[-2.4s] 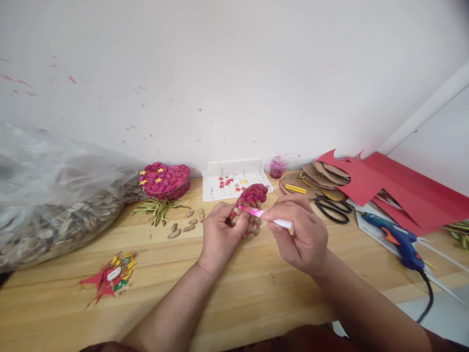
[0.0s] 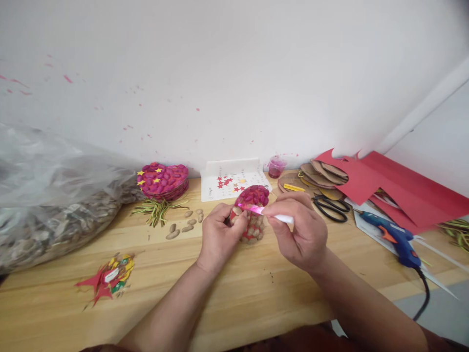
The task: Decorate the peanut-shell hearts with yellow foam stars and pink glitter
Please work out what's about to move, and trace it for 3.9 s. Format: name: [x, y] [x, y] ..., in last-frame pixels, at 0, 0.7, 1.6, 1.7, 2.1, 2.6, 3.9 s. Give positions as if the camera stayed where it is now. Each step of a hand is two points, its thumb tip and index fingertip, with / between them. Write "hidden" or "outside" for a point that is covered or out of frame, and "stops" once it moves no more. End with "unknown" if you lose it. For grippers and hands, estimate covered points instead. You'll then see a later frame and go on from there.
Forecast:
white brush pen with pink tip: [267, 212] [268, 206] [269, 206] [270, 203] [265, 208] stops
left hand: [244, 213]/[238, 227] [248, 211]/[242, 223] [249, 210]/[248, 218] [250, 210]/[248, 219] [250, 209]/[248, 218] [250, 209]/[247, 217] [252, 211]/[251, 217]
right hand: [271, 217]/[265, 215] [272, 212]/[267, 209] [274, 209]/[269, 205] [274, 208]/[269, 204] [271, 212]/[265, 209] stops

